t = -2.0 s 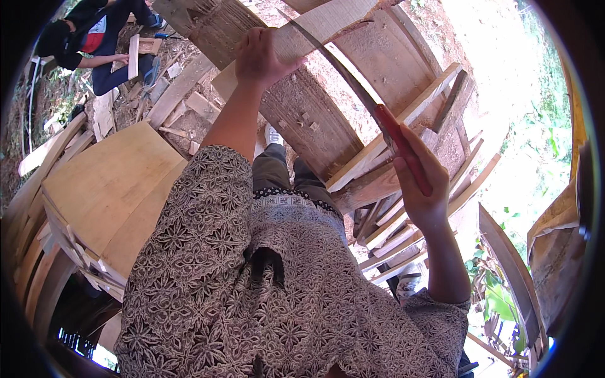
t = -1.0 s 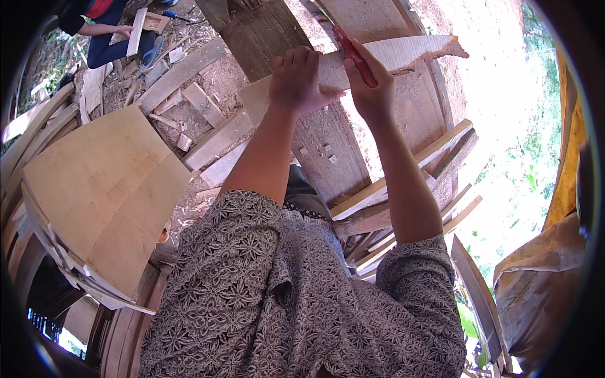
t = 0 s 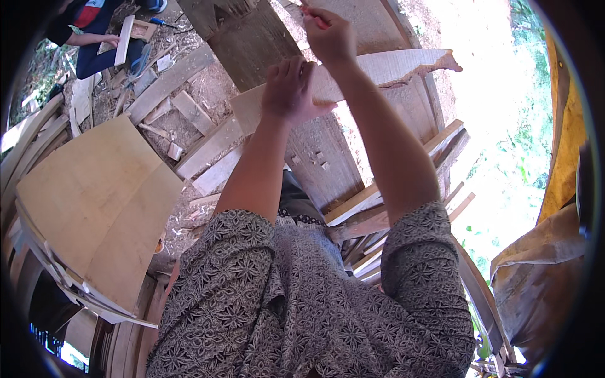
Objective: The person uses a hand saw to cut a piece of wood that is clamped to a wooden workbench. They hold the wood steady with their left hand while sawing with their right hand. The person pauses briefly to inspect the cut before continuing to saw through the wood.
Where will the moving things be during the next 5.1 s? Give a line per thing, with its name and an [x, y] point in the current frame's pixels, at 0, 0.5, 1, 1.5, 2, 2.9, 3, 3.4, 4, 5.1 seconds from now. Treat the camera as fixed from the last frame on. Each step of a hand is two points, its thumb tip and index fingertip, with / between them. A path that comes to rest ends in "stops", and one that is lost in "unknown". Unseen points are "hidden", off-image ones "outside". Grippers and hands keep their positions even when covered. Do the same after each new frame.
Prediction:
hand saw with red handle: [305, 9] [370, 89] [374, 113] [383, 124] [399, 159] [328, 56] [342, 69] [404, 152] [304, 28] [298, 8]
pale wood plank with jagged bark end: [342, 77] [340, 74] [339, 62] [335, 63] [330, 65] [335, 65] [334, 65] [337, 64] [328, 68] [335, 72]
left hand: [326, 103]/[308, 67] [327, 100]/[307, 68] [323, 93]/[298, 63] [321, 92]/[297, 62] [321, 91]/[297, 61] [322, 94]/[297, 61] [321, 93]/[296, 61] [321, 91]/[297, 60] [321, 96]/[299, 65] [326, 98]/[302, 66]
right hand: [309, 18]/[306, 13] [400, 125]/[402, 99] [398, 162]/[401, 137] [407, 173]/[409, 150] [420, 227]/[426, 199] [346, 105]/[350, 83] [358, 117]/[362, 95] [430, 216]/[434, 184] [322, 54]/[320, 36] [310, 2]/[306, 3]

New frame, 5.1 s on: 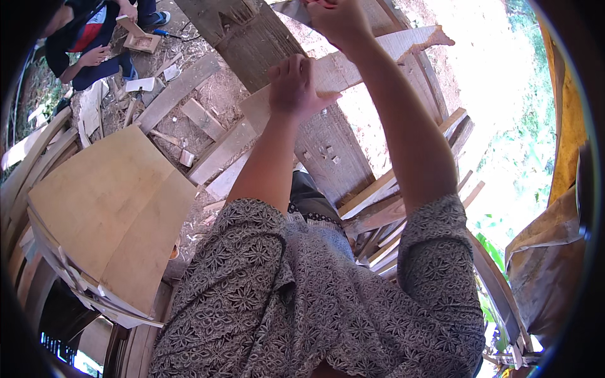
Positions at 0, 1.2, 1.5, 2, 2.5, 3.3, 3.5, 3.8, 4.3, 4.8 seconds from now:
hand saw with red handle: [301, 9] [396, 137] [344, 64] [326, 39] [316, 30] [321, 28] [314, 22] [297, 8] [376, 59] [392, 112]
pale wood plank with jagged bark end: [340, 69] [343, 64] [344, 66] [340, 65] [344, 51] [340, 53] [339, 54] [349, 58] [338, 62] [336, 58]
left hand: [333, 94]/[309, 64] [332, 90]/[307, 62] [336, 94]/[312, 65] [331, 92]/[305, 62] [320, 81]/[304, 52] [318, 83]/[303, 57] [326, 86]/[304, 57] [338, 91]/[315, 59] [333, 88]/[306, 56] [330, 84]/[302, 58]
right hand: [311, 3]/[308, 5] [430, 213]/[431, 181] [369, 107]/[362, 80] [345, 74]/[347, 55] [318, 36]/[313, 30] [327, 49]/[326, 40] [318, 28]/[318, 20] [310, 3]/outside [419, 112]/[422, 87] [418, 166]/[421, 140]

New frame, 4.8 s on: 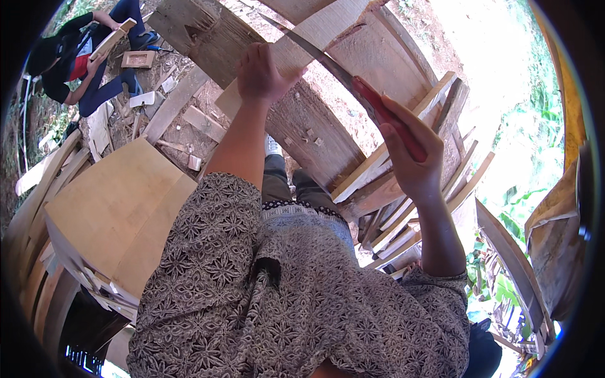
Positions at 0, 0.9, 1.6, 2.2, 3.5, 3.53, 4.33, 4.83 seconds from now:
hand saw with red handle: [344, 77] [289, 27] [273, 22] [244, 4] [236, 10] [235, 7] [386, 218] [406, 250]
pale wood plank with jagged bark end: [302, 43] [309, 41] [305, 41] [303, 42] [305, 45] [304, 46] [298, 43] [317, 44]
left hand: [302, 68]/[270, 49] [293, 60]/[275, 49] [284, 57]/[266, 51] [285, 59]/[268, 52] [291, 61]/[273, 50] [290, 61]/[272, 50] [241, 107]/[222, 85] [242, 117]/[232, 95]
right hand: [386, 130]/[384, 100] [322, 54]/[316, 35] [293, 43]/[289, 24] [237, 10]/[247, 10] outside outside [409, 285]/[413, 258] [414, 293]/[418, 270]

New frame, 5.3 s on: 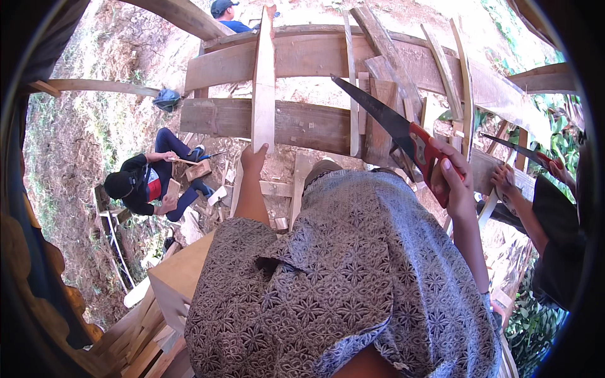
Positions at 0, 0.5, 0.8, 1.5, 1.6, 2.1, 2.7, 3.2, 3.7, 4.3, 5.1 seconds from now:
hand saw with red handle: [397, 126] [359, 115] [336, 116] [333, 115] [333, 116] [331, 120] [328, 114] [330, 112] [341, 113] stops
pale wood plank with jagged bark end: [264, 83] [278, 82] [276, 82] [274, 81] [272, 81] [268, 81] [257, 78] [251, 82] [248, 83] [253, 88] [270, 85]
left hand: [270, 144]/[265, 145] [269, 147]/[263, 147] [265, 148]/[259, 151] [264, 147]/[260, 146] [262, 145]/[259, 144] [273, 146]/[245, 131] [258, 146]/[246, 133] [250, 140]/[243, 123] [247, 125]/[246, 122] [250, 129]/[254, 127] [275, 132]/[257, 115]
right hand: [447, 161]/[433, 142] [413, 155]/[401, 136] [383, 152]/[375, 135] [376, 153]/[371, 137] [376, 153]/[371, 136] [368, 151]/[364, 134] [365, 142]/[363, 128] [371, 140]/[370, 121] [380, 141]/[382, 126] stops

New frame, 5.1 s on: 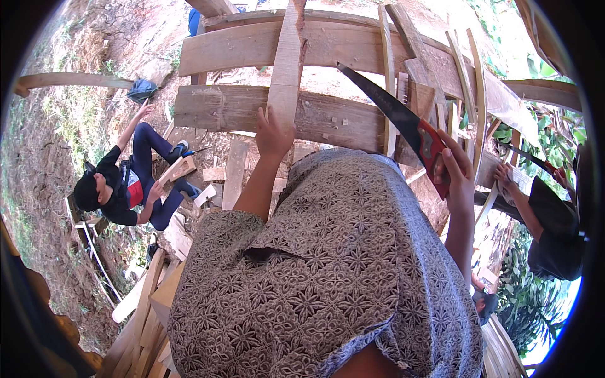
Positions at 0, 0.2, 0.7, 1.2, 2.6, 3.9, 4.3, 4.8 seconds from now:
hand saw with red handle: [400, 115] [401, 116] [397, 125] [404, 132] [400, 126] [311, 79] [314, 81] [315, 82]
pale wood plank with jagged bark end: [287, 72] [290, 74] [289, 71] [270, 58] [265, 108] [268, 102] stops
left hand: [292, 126]/[270, 106] [290, 108]/[276, 84] [293, 91]/[300, 80] [289, 89]/[284, 76] [283, 108]/[256, 94] [270, 92]/[259, 92] [265, 92]/[258, 95] [263, 92]/[257, 93]
right hand: [446, 150]/[439, 133] [445, 149]/[440, 133] [441, 164]/[434, 155] [449, 169]/[444, 155] [450, 161]/[446, 150] [356, 95]/[347, 77] [361, 97]/[349, 78] [367, 100]/[345, 82]

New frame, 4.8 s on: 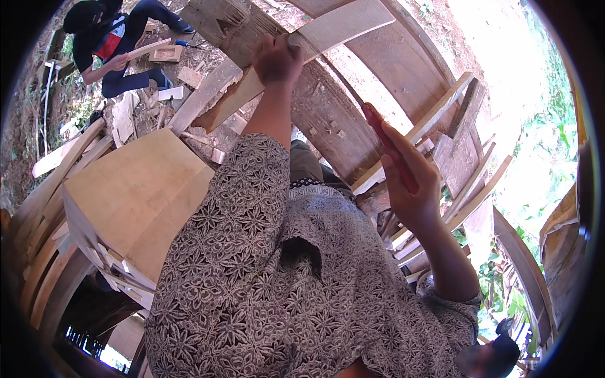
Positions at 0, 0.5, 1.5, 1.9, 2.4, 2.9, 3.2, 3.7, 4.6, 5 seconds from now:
hand saw with red handle: [354, 93] [311, 59] [332, 73] [311, 46] [314, 46] [335, 70] [324, 57] [343, 80] [304, 36] [309, 44]
right hand: [385, 158]/[383, 124] [327, 101]/[325, 75] [363, 119]/[355, 89] [334, 87]/[333, 65] [340, 88]/[341, 64] [370, 116]/[365, 86] [364, 101]/[355, 70] [375, 134]/[371, 112] [327, 69]/[326, 50] [332, 82]/[335, 60]

